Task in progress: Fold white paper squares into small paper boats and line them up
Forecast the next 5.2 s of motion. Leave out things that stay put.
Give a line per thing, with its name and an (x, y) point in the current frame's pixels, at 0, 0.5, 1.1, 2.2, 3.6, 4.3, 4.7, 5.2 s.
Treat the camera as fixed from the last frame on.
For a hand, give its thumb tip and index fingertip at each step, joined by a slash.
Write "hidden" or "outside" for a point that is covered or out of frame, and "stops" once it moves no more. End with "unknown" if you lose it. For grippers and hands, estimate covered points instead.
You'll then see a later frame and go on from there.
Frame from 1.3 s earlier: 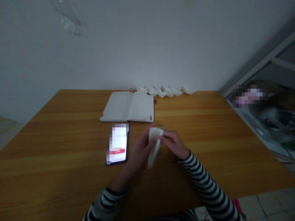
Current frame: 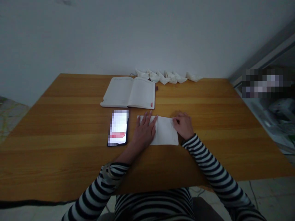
white paper square with printed header: (167, 131) (164, 131) (164, 132) (166, 131) (169, 131) (173, 134) (176, 136) (184, 144)
right hand: (174, 117)/(174, 124) (172, 122)/(172, 128) (173, 123)/(172, 128) (173, 126)/(174, 134) (173, 133)/(174, 137) (180, 137)/(181, 143) (183, 139)/(184, 143) (195, 142)/(196, 145)

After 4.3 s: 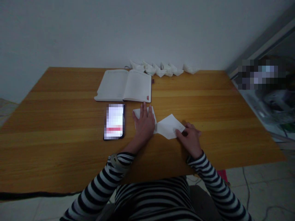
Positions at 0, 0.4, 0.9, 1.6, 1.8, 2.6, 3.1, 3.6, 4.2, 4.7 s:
white paper square with printed header: (171, 126) (173, 129) (181, 136) (156, 112) (152, 112) (152, 108) (151, 109) (152, 110) stops
plain white paper square: (145, 121) (145, 121) (146, 122) (148, 126) stops
right hand: (177, 130)/(178, 135) (180, 131)/(181, 135) (192, 134)/(193, 137) (163, 103)/(165, 95) (164, 107)/(171, 92) (158, 114)/(161, 118) (157, 113)/(161, 119) (159, 112)/(163, 119) (162, 109)/(168, 120) (165, 108)/(169, 117)

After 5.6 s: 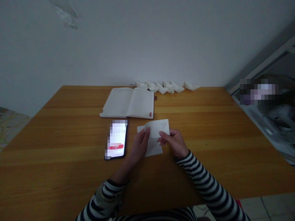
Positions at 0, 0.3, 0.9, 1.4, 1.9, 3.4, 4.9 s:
left hand: (151, 128)/(151, 139) (148, 127)/(148, 137) (156, 134)/(150, 130) (150, 130)/(145, 128) (155, 134)/(151, 128) (151, 133)/(154, 134) (140, 128)/(144, 129)
right hand: (160, 132)/(160, 139) (161, 131)/(160, 139) (160, 133)/(159, 142) (164, 129)/(162, 137) (158, 133)/(158, 136) (157, 134)/(156, 137) (166, 126)/(165, 128)

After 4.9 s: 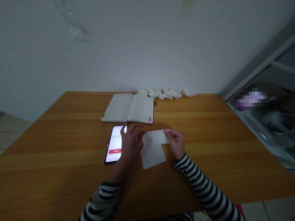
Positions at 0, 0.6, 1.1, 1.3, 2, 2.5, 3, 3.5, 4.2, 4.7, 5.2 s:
white paper square with printed header: (156, 138) (161, 142) (161, 139) (159, 141) (158, 134) stops
left hand: (140, 132)/(144, 133) (159, 154)/(162, 138) (152, 143)/(159, 141) (153, 143)/(156, 143) (152, 133)/(149, 135) (154, 135)/(152, 138) (153, 133)/(149, 136) (150, 132)/(147, 130) stops
right hand: (165, 130)/(164, 132) (164, 130)/(164, 122) (164, 131)/(165, 122) (160, 136)/(160, 128) (168, 132)/(161, 134) (160, 136)/(158, 138) (159, 135)/(159, 139) (156, 137)/(156, 136) stops

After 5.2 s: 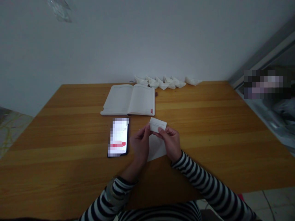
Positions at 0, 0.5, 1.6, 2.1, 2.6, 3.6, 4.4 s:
white paper square with printed header: (158, 125) (158, 126) (156, 125) (162, 140) (156, 139) (156, 133) (160, 133)
left hand: (150, 126)/(150, 125) (150, 127)/(151, 126) (149, 124)/(150, 123) (159, 132)/(159, 137) (154, 130)/(155, 134) (153, 132)/(155, 136) (156, 128)/(157, 127)
right hand: (159, 128)/(158, 131) (158, 128)/(159, 133) (161, 127)/(165, 122) (160, 129)/(166, 138) (159, 130)/(162, 140) (153, 134)/(160, 139) (165, 124)/(166, 134)

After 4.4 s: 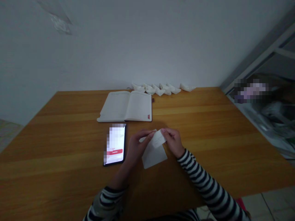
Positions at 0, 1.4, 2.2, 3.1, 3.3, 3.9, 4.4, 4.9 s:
white paper square with printed header: (158, 139) (155, 133) (155, 138) (151, 137) (150, 137) (147, 137) (148, 136) (151, 138)
left hand: (153, 134)/(155, 133) (157, 135)/(158, 135) (153, 132)/(157, 134) (152, 133)/(156, 131) (149, 132)/(152, 132) (145, 129)/(148, 139) (142, 128)/(149, 136) (152, 133)/(155, 139)
right hand: (162, 130)/(163, 140) (160, 131)/(158, 125) (159, 133)/(156, 130) (157, 141)/(148, 133) (156, 141)/(147, 133) (153, 146)/(144, 136) (157, 144)/(146, 135) (157, 141)/(150, 131)

